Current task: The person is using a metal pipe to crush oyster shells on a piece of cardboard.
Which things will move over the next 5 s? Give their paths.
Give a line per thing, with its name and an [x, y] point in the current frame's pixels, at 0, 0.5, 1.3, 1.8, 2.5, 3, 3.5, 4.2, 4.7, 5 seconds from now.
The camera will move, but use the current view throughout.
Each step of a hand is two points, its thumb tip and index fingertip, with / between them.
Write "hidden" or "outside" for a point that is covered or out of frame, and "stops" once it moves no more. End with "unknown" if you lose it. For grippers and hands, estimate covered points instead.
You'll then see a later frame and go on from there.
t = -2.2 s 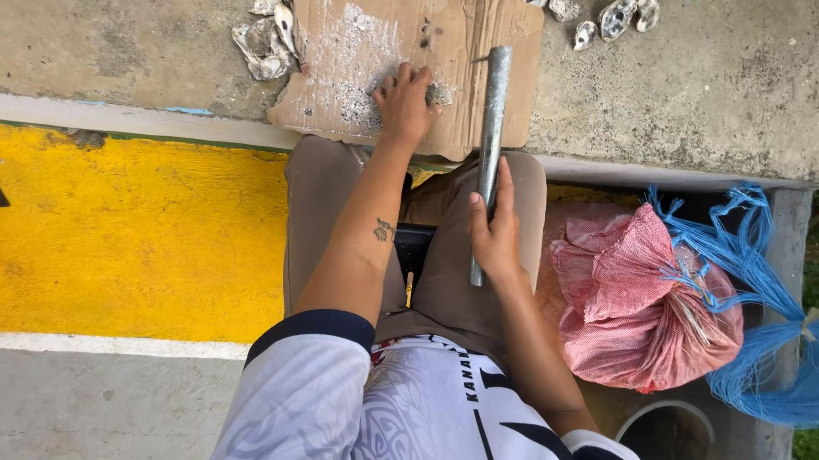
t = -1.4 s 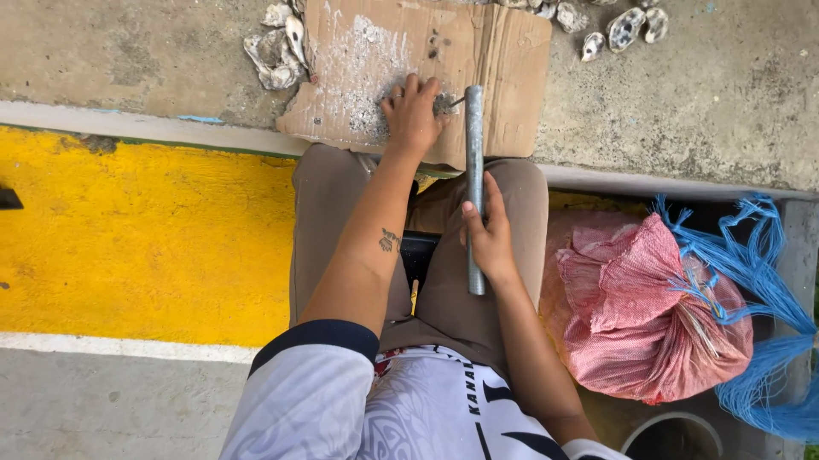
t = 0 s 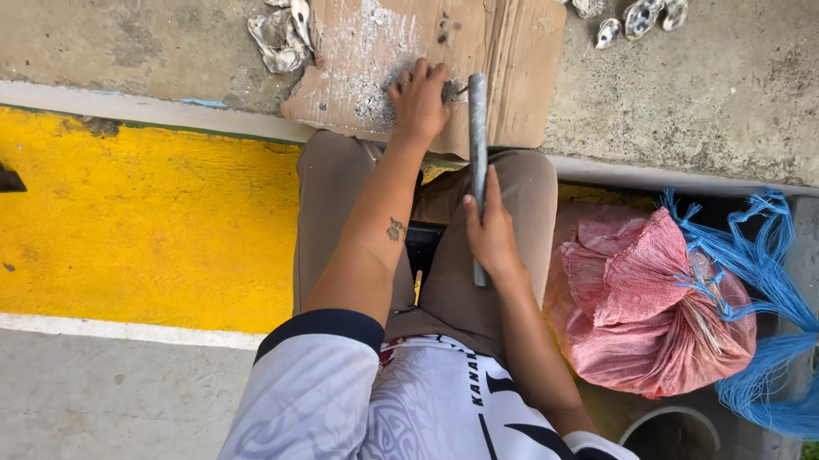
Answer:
metal pipe with spike: [479, 179] [481, 183] [485, 177] [477, 180] [500, 168] [485, 177] [487, 185] [480, 182] [481, 179] [469, 180]
grey oyster shell: [449, 91] [450, 96] [446, 99] [446, 91] [445, 96] [444, 96] [447, 100] [434, 98] [426, 100] [421, 101]
left hand: [453, 110]/[445, 76] [453, 113]/[445, 77] [450, 117]/[442, 82] [448, 110]/[441, 76] [446, 112]/[439, 79] [443, 113]/[438, 78] [452, 120]/[443, 85] [437, 116]/[429, 81] [429, 114]/[421, 86] [427, 115]/[418, 88]
right hand: [469, 198]/[496, 168] [462, 201]/[490, 169] [469, 203]/[504, 166] [463, 200]/[494, 165] [481, 198]/[521, 161] [467, 204]/[506, 170] [472, 206]/[505, 178] [468, 203]/[494, 172] [470, 207]/[495, 173] [459, 202]/[482, 168]

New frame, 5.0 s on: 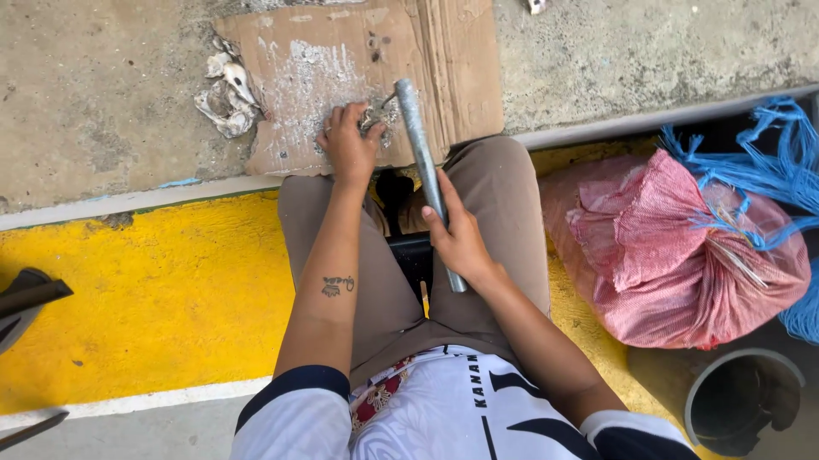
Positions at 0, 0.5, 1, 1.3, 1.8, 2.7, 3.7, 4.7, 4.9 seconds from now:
metal pipe with spike: [430, 185] [445, 173] [435, 182] [433, 183] [425, 192] [433, 190] [432, 191] [442, 176] [426, 191]
right hand: [425, 210]/[441, 169] [438, 207]/[459, 168] [429, 211]/[447, 171] [427, 213]/[449, 173] [420, 218]/[438, 179] [421, 211]/[438, 176] [425, 212]/[444, 174] [434, 206]/[454, 166] [421, 212]/[439, 176]

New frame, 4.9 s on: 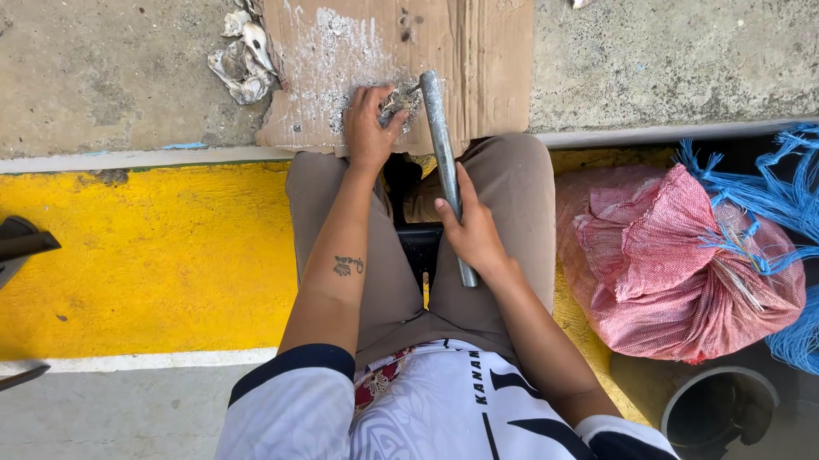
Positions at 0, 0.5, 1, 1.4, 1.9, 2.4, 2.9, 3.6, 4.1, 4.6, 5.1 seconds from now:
metal pipe with spike: [448, 179] [448, 176] [446, 177] [448, 177] [452, 174] [452, 174] [454, 174] [483, 174] [493, 181] [481, 180] [474, 181]
grey oyster shell: [393, 103] [393, 102] [394, 103] [395, 103] [395, 100] [394, 101] [394, 102] [397, 107] [405, 116] hidden hidden
left hand: [406, 116]/[392, 90] [407, 114]/[393, 88] [406, 115]/[392, 91] [407, 115]/[392, 91] [406, 113]/[393, 89] [407, 113]/[391, 90] [407, 115]/[392, 89] [409, 116]/[393, 93] [408, 103]/[404, 92] outside outside
right hand: [439, 200]/[464, 165] [440, 199]/[463, 165] [438, 202]/[462, 164] [440, 201]/[463, 166] [443, 201]/[466, 160] [444, 199]/[466, 158] [446, 198]/[465, 160] [474, 193]/[486, 161] [486, 187]/[492, 163] [473, 184]/[479, 161] [467, 187]/[475, 162]

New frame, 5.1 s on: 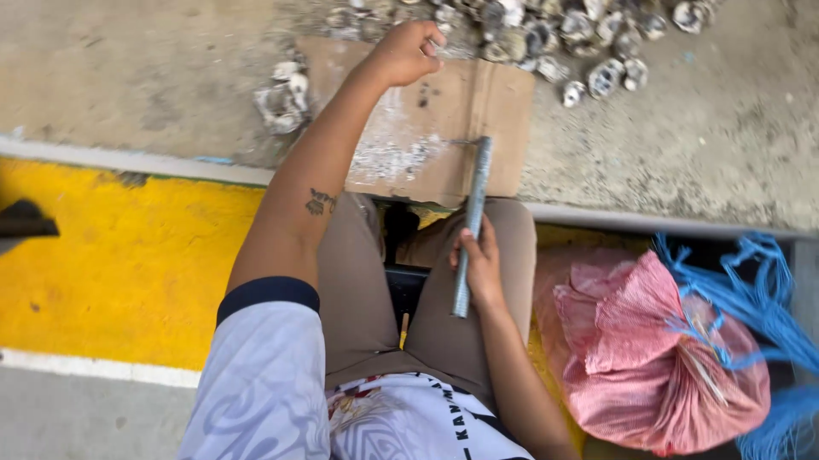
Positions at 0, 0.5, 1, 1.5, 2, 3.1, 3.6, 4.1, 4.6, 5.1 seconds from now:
metal pipe with spike: [472, 226] [465, 219] [462, 243] [490, 221] [501, 215] [483, 210] [484, 208] [485, 205] [490, 205] [482, 210]
small white oyster shell: [573, 93] [573, 93] [579, 75] [507, 129] [436, 143] [443, 132] [440, 135] stops
left hand: [441, 66]/[440, 44] [567, 78]/[576, 48] [572, 78]/[574, 72] [497, 125]/[501, 114] [440, 144]/[439, 120] [441, 148]/[442, 120] [440, 151]/[439, 124] stops
right hand: [466, 230]/[475, 210] [461, 206]/[471, 187] [460, 206]/[465, 187] [480, 228]/[490, 207] [493, 223]/[500, 201] [471, 229]/[490, 200] [472, 230]/[494, 199] stops

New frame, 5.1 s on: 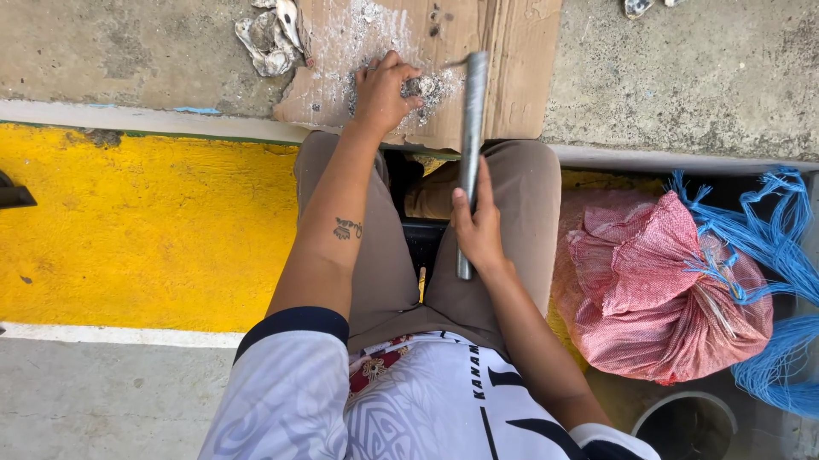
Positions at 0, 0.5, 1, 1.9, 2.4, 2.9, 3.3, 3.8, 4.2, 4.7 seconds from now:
right hand: [461, 189]/[488, 156] [451, 192]/[474, 159] [449, 194]/[472, 162] [445, 197]/[467, 163] [450, 194]/[470, 161] [459, 190]/[480, 158] [447, 194]/[474, 160] [456, 190]/[484, 155] stops

